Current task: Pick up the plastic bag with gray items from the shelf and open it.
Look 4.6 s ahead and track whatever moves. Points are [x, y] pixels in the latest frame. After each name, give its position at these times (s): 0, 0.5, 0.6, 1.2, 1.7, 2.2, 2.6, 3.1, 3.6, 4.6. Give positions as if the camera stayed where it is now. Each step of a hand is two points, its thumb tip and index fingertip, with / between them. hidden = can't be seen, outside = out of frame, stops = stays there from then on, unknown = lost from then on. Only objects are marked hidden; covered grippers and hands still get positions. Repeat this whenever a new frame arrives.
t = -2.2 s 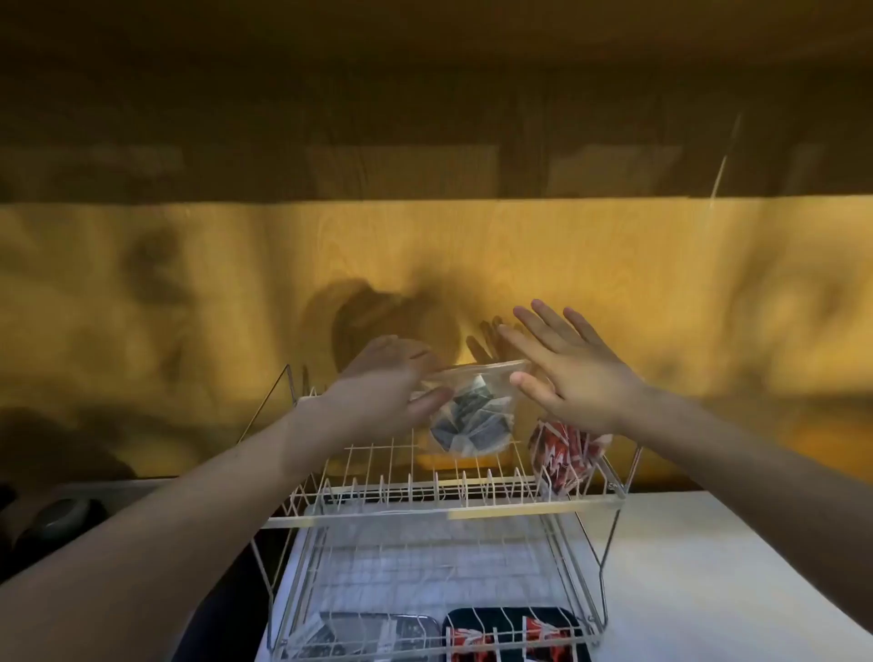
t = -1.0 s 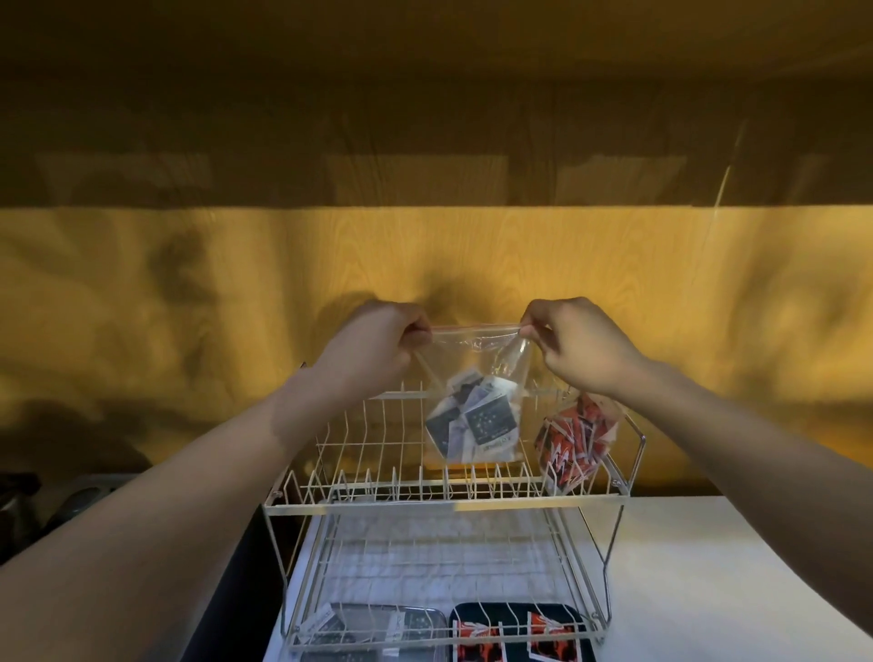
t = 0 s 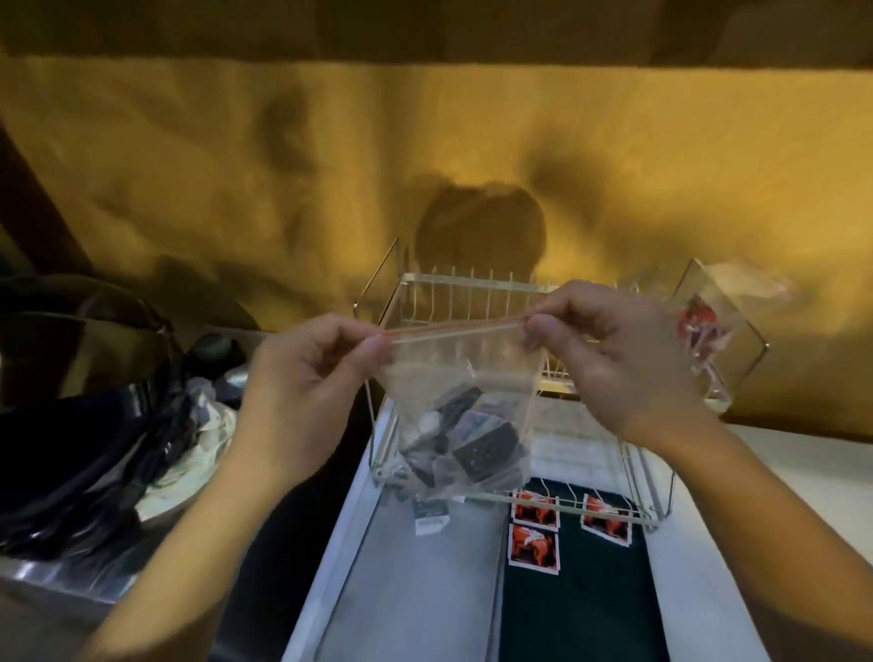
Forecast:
clear zip bag for gray packets: [460, 407] [431, 464] [428, 483] [410, 592] [415, 588] [419, 583] [420, 586] [433, 581] [427, 575] [429, 571]
bunch of gray and white packets: [460, 440] [431, 485] [428, 504] [407, 603] [416, 597] [415, 594] [415, 598] [424, 598] hidden hidden
left hand: [382, 343]/[398, 346] [357, 418]/[371, 413] [355, 436]/[371, 428] [356, 534]/[370, 536] [385, 536]/[396, 532] [399, 531]/[412, 522] [401, 531]/[416, 518] [413, 549]/[397, 505] [432, 566]/[439, 581] [423, 575]/[439, 587]
right hand: [529, 317]/[520, 328] [501, 402]/[487, 405] [493, 425]/[479, 430] [472, 569]/[467, 584] [454, 560]/[440, 560] [456, 560]/[448, 581] [454, 572]/[446, 588] [452, 589]/[447, 603] [427, 608]/[430, 610] [439, 598]/[439, 616]

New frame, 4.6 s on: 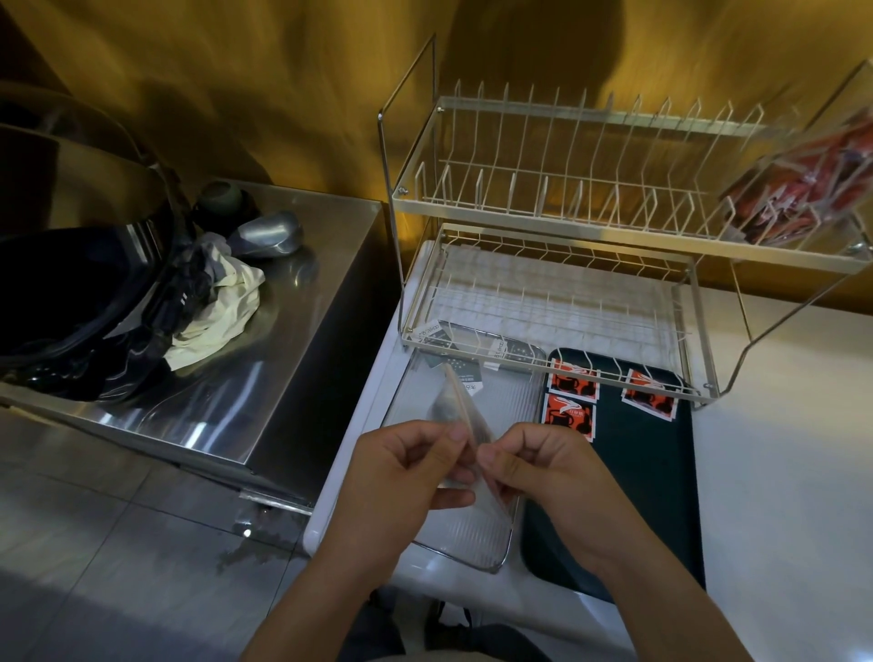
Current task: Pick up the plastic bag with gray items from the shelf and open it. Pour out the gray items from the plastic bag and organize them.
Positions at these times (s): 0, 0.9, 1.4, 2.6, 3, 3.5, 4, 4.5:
clear zip bag for gray packets: [469, 430] [459, 437] [467, 453] [484, 456] [484, 461] [507, 452] [515, 440] [458, 444]
bunch of gray and white packets: hidden hidden hidden [481, 454] [481, 458] [500, 451] [501, 439] [433, 445]
left hand: [463, 434]/[478, 445] [456, 429]/[465, 453] [459, 442]/[463, 466] [447, 441]/[435, 471] [423, 431]/[410, 466] [520, 529]/[492, 401] [505, 498]/[482, 400] [436, 491]/[433, 390]
right hand: [480, 456]/[479, 472] [459, 468]/[461, 481] [474, 454]/[468, 467] [520, 441]/[535, 468] [552, 438]/[570, 473] [566, 423]/[592, 465] [574, 419]/[581, 426] [489, 428]/[477, 420]

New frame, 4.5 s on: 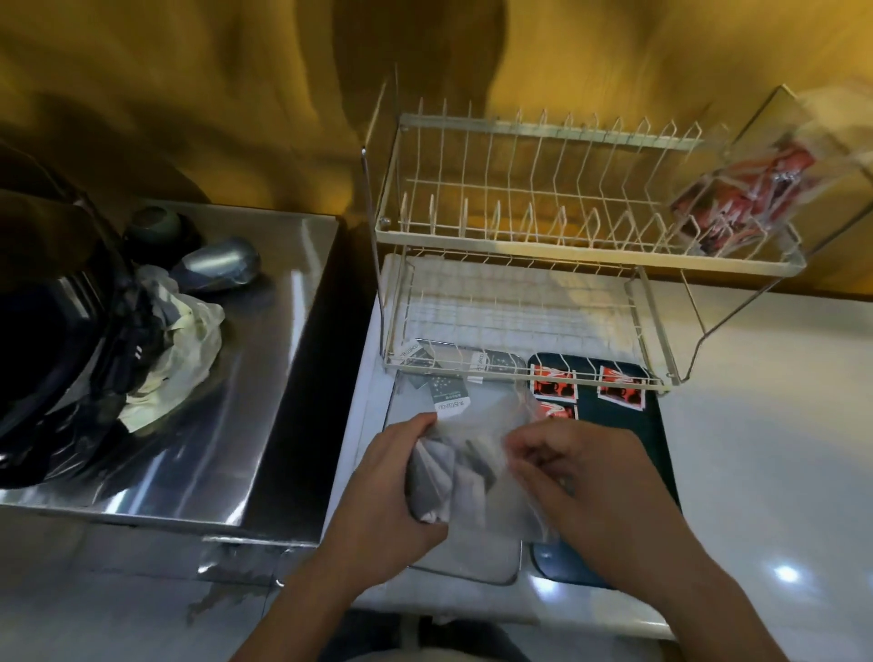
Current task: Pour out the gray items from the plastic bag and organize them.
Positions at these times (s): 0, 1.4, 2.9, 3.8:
clear zip bag for gray packets: [475, 475] [418, 454] [449, 474] [452, 504]
bunch of gray and white packets: [450, 479] [398, 486] [441, 505] [447, 522]
left hand: [453, 521]/[436, 419] [417, 439]/[437, 445] [437, 450]/[451, 479] [460, 477]/[462, 487]
right hand: [510, 460]/[498, 453] [485, 383]/[491, 354] [448, 471]/[445, 467] [452, 465]/[445, 459]

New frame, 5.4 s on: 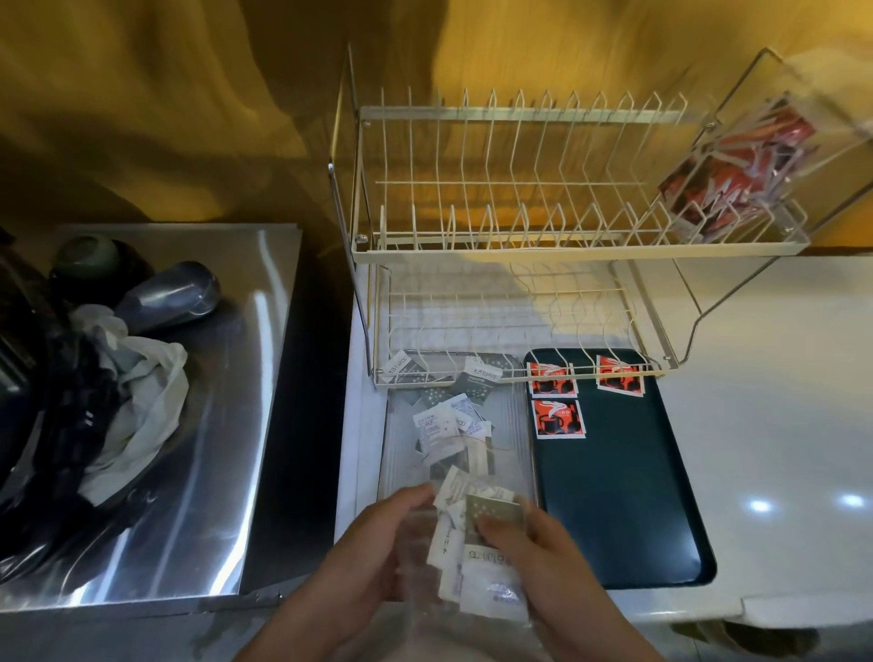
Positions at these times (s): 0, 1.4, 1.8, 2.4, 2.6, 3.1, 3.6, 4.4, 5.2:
clear zip bag for gray packets: [467, 546] [442, 549] [415, 514] [425, 494] [436, 484] [496, 430] [568, 415] [639, 407] [592, 392]
bunch of gray and white packets: [475, 539] [445, 534] [437, 511] [442, 511] [443, 516] [454, 525] [458, 485] [467, 495] [458, 476]
left hand: [441, 487]/[467, 514] [453, 580]/[458, 513] [394, 516]/[409, 506] [409, 481]/[418, 480] [428, 469]/[423, 460] [442, 497]/[453, 465] [457, 545]/[461, 491] [507, 458]/[496, 394] [517, 439]/[524, 426]
right hand: [476, 529]/[463, 507] [460, 505]/[422, 510] [490, 507]/[461, 528] [455, 535]/[455, 471] [469, 494]/[466, 497] [508, 462]/[510, 474] [571, 453]/[563, 450] [634, 453]/[629, 452] [597, 441]/[590, 441]

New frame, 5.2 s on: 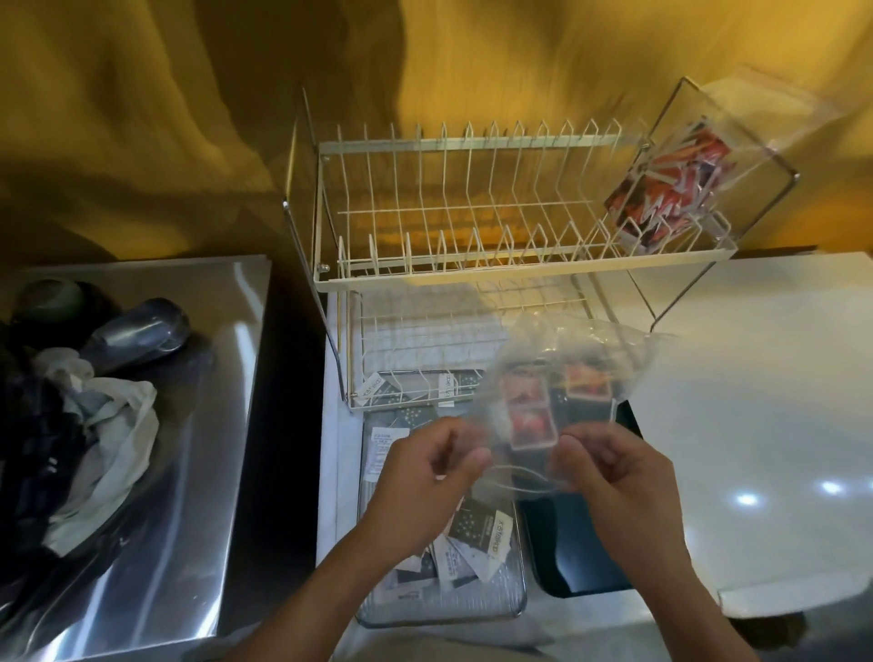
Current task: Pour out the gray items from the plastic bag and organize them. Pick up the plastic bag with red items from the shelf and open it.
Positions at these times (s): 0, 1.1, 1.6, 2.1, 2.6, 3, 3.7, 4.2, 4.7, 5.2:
clear zip bag for gray packets: [557, 400] [609, 457] [720, 479] [769, 478] [742, 476] [741, 459] stops
clear zip bag of red packets: [678, 180] [678, 180] [678, 180] [678, 180] [678, 180] [678, 180] [678, 180] [685, 170] [670, 165] [676, 88]
left hand: [487, 451]/[493, 437] [536, 479]/[539, 483] [661, 524]/[649, 468] [744, 522]/[691, 452] [742, 511]/[724, 446] [745, 481]/[709, 450] [741, 352]/[711, 320] [769, 194]/[722, 125] [754, 188]/[689, 119] [807, 128]/[690, 34]
right hand: [561, 447]/[554, 447] [639, 543]/[628, 556] [763, 558]/[756, 551] [811, 515]/[809, 500] [761, 527]/[751, 497] [776, 503]/[771, 479] [771, 366]/[762, 336] [864, 147]/[862, 141] [798, 73]/[764, 96] outside

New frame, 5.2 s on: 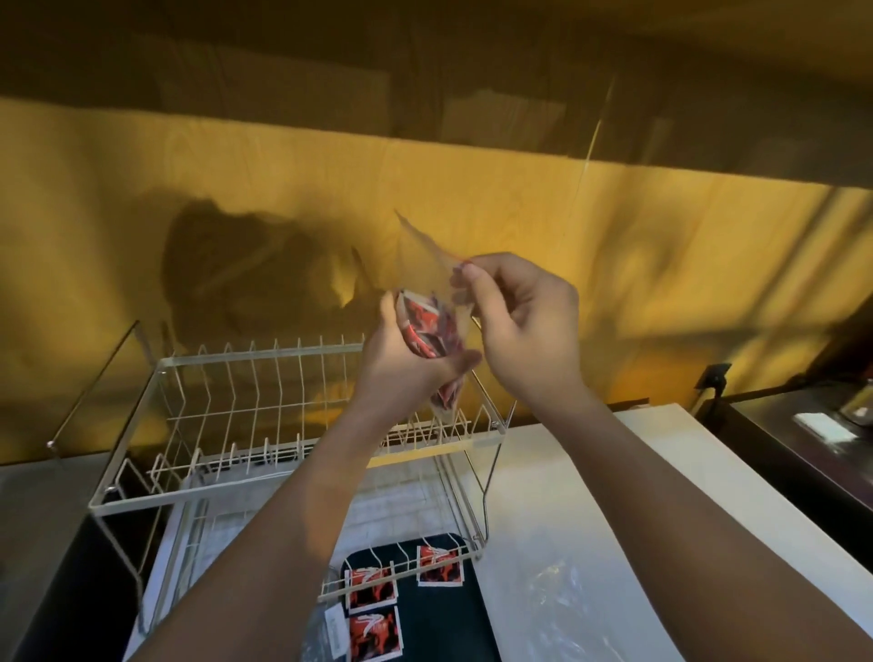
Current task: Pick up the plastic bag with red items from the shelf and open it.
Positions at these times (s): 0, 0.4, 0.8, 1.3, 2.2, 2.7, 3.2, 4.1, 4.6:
clear zip bag of red packets: [431, 321] [441, 418] [435, 636] outside outside outside outside outside outside
left hand: [487, 359]/[418, 295] [494, 477]/[415, 369] outside/[419, 558] outside/[413, 583] outside/[452, 614] outside outside outside outside
right hand: [476, 267]/[456, 276] [494, 359]/[472, 375] [467, 639]/[456, 657] outside outside outside outside outside outside

